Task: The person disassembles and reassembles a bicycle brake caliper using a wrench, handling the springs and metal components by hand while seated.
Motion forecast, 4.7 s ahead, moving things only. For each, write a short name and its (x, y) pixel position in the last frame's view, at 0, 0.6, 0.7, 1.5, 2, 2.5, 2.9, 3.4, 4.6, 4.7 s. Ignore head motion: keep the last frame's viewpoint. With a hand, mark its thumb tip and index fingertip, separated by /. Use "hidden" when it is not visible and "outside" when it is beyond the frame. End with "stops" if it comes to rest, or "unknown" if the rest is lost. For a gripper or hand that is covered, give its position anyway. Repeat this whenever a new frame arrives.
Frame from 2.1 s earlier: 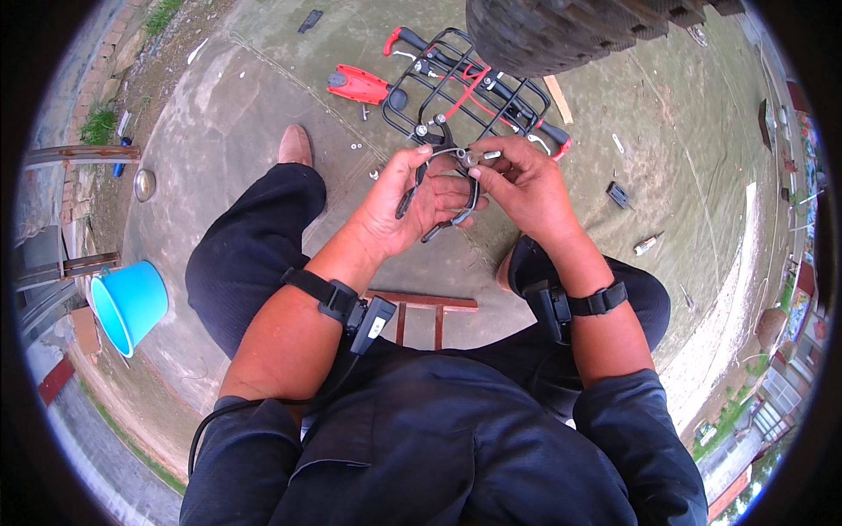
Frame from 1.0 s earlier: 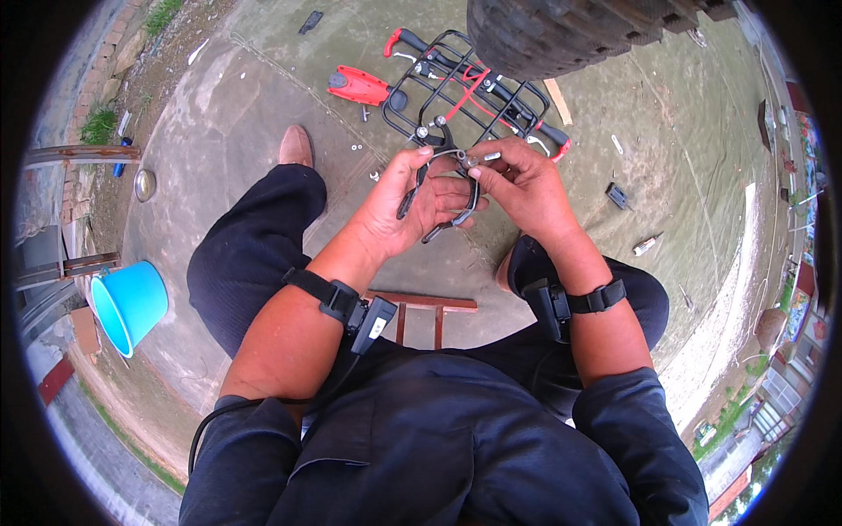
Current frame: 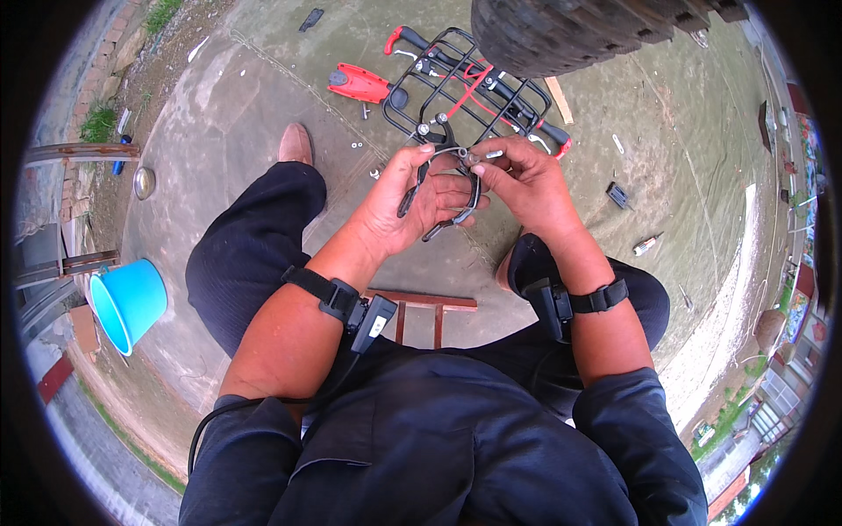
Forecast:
black bicycle brake caliper with spring: (455, 164) (455, 165) (455, 165) (460, 165) (467, 170) (469, 170) (478, 164) (482, 162) (473, 156) (473, 157)
left hand: (427, 142)/(476, 166) (429, 143)/(476, 166) (429, 143)/(476, 166) (432, 141)/(478, 163) (445, 150)/(475, 161) (474, 172)/(477, 152) (488, 179)/(473, 140) (496, 187)/(471, 137) (463, 131)/(479, 142) (459, 129)/(480, 142)
right hand: (479, 170)/(476, 155) (478, 171)/(475, 156) (478, 171)/(475, 156) (479, 170)/(477, 151) (484, 169)/(481, 153) (488, 159)/(481, 149) (493, 151)/(487, 142) (493, 149)/(487, 141) (486, 140)/(485, 133) (486, 140)/(485, 132)

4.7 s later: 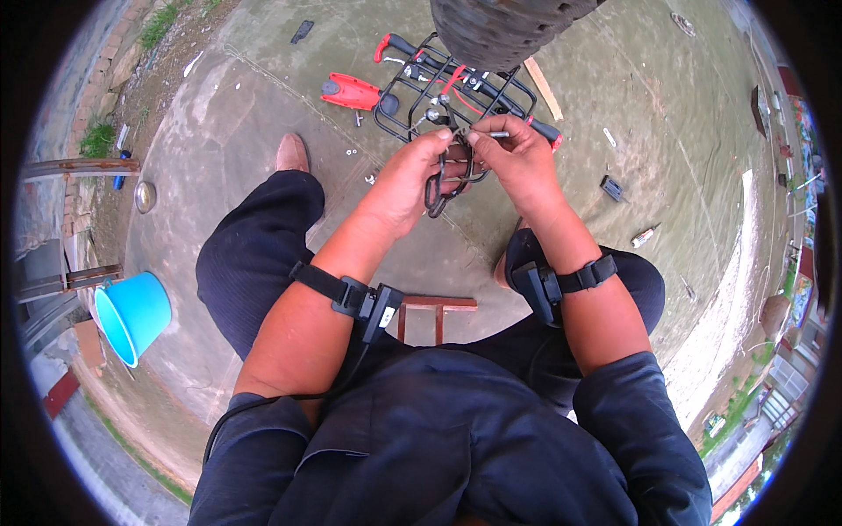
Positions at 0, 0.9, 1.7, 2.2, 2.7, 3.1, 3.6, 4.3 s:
black bicycle brake caliper with spring: (460, 155) (451, 147) (454, 140) (455, 143) (462, 146) (471, 144) (478, 157) (457, 146)
left hand: (444, 128)/(466, 141) (429, 126)/(474, 151) (434, 125)/(465, 132) (436, 129)/(464, 137) (427, 141)/(449, 170) (443, 160)/(445, 158) (442, 130)/(443, 128) (475, 140)/(478, 129)
right hand: (472, 138)/(472, 131) (471, 150)/(470, 130) (476, 140)/(474, 123) (472, 144)/(469, 129) (475, 142)/(474, 139) (485, 129)/(475, 134) (489, 131)/(473, 126) (482, 141)/(469, 133)

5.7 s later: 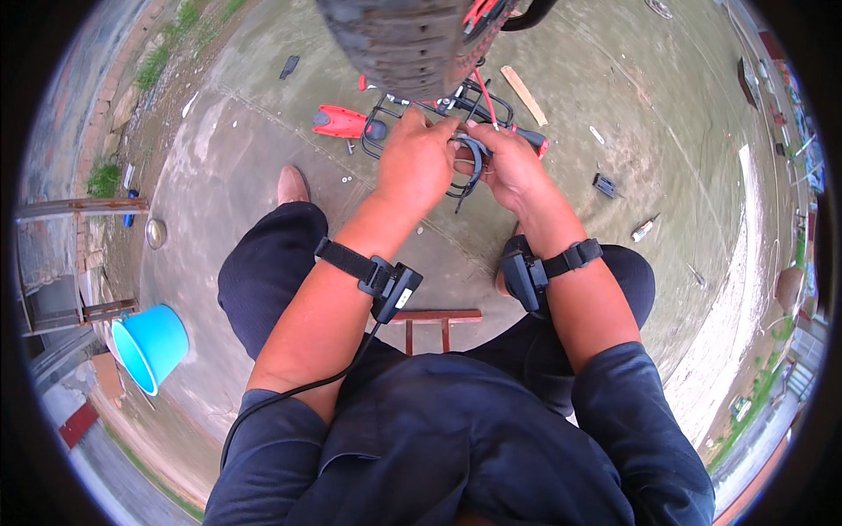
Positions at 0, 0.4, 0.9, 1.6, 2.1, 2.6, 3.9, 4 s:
black bicycle brake caliper with spring: (471, 153) (476, 133) (483, 118) (466, 135) (462, 132) (461, 134) (477, 133) (473, 136)
left hand: (451, 147)/(455, 120) (466, 127)/(454, 110) (470, 165)/(467, 100) (440, 113)/(442, 110) (434, 110)/(437, 112) (437, 112)/(439, 113) (436, 169)/(451, 137) (439, 170)/(455, 141)
right hand: (470, 123)/(457, 128) (494, 108)/(476, 109) (499, 102)/(482, 103) (502, 122)/(472, 113) (495, 152)/(491, 101) (468, 155)/(467, 123) (485, 149)/(482, 118) (483, 152)/(477, 124)

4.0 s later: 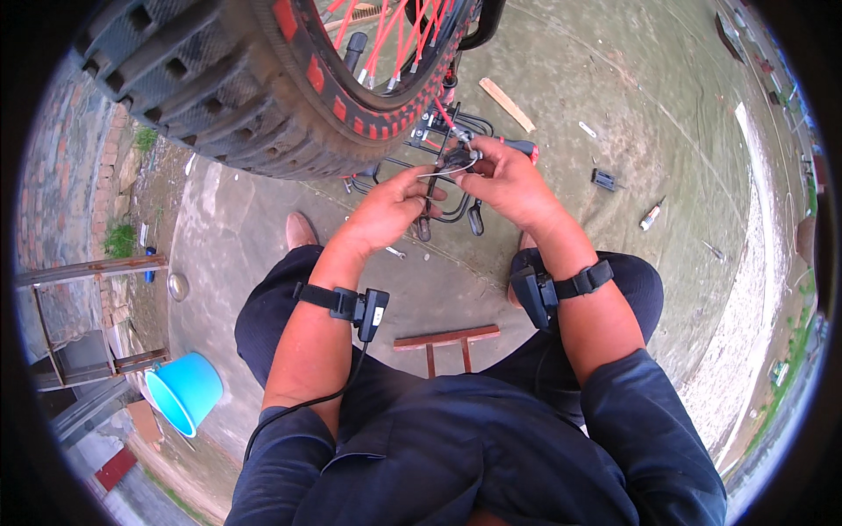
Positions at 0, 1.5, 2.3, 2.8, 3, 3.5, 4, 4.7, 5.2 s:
black bicycle brake caliper with spring: (451, 164) (446, 168) (443, 142) (436, 128) (432, 119) (421, 123) (405, 143) (410, 125) (434, 94)
left hand: (424, 203)/(436, 171) (417, 146)/(440, 147) (399, 129)/(426, 133) (405, 112)/(422, 122) (404, 103)/(422, 115) (393, 107)/(417, 127) (374, 134)/(403, 150) (371, 118)/(389, 127) (401, 90)/(407, 92)
right hand: (461, 180)/(452, 152) (495, 168)/(485, 135) (446, 166)/(453, 135) (455, 131)/(451, 125) (452, 124)/(448, 122) (444, 134)/(439, 133) (435, 159)/(427, 155) (418, 140)/(415, 135) (432, 102)/(437, 100)

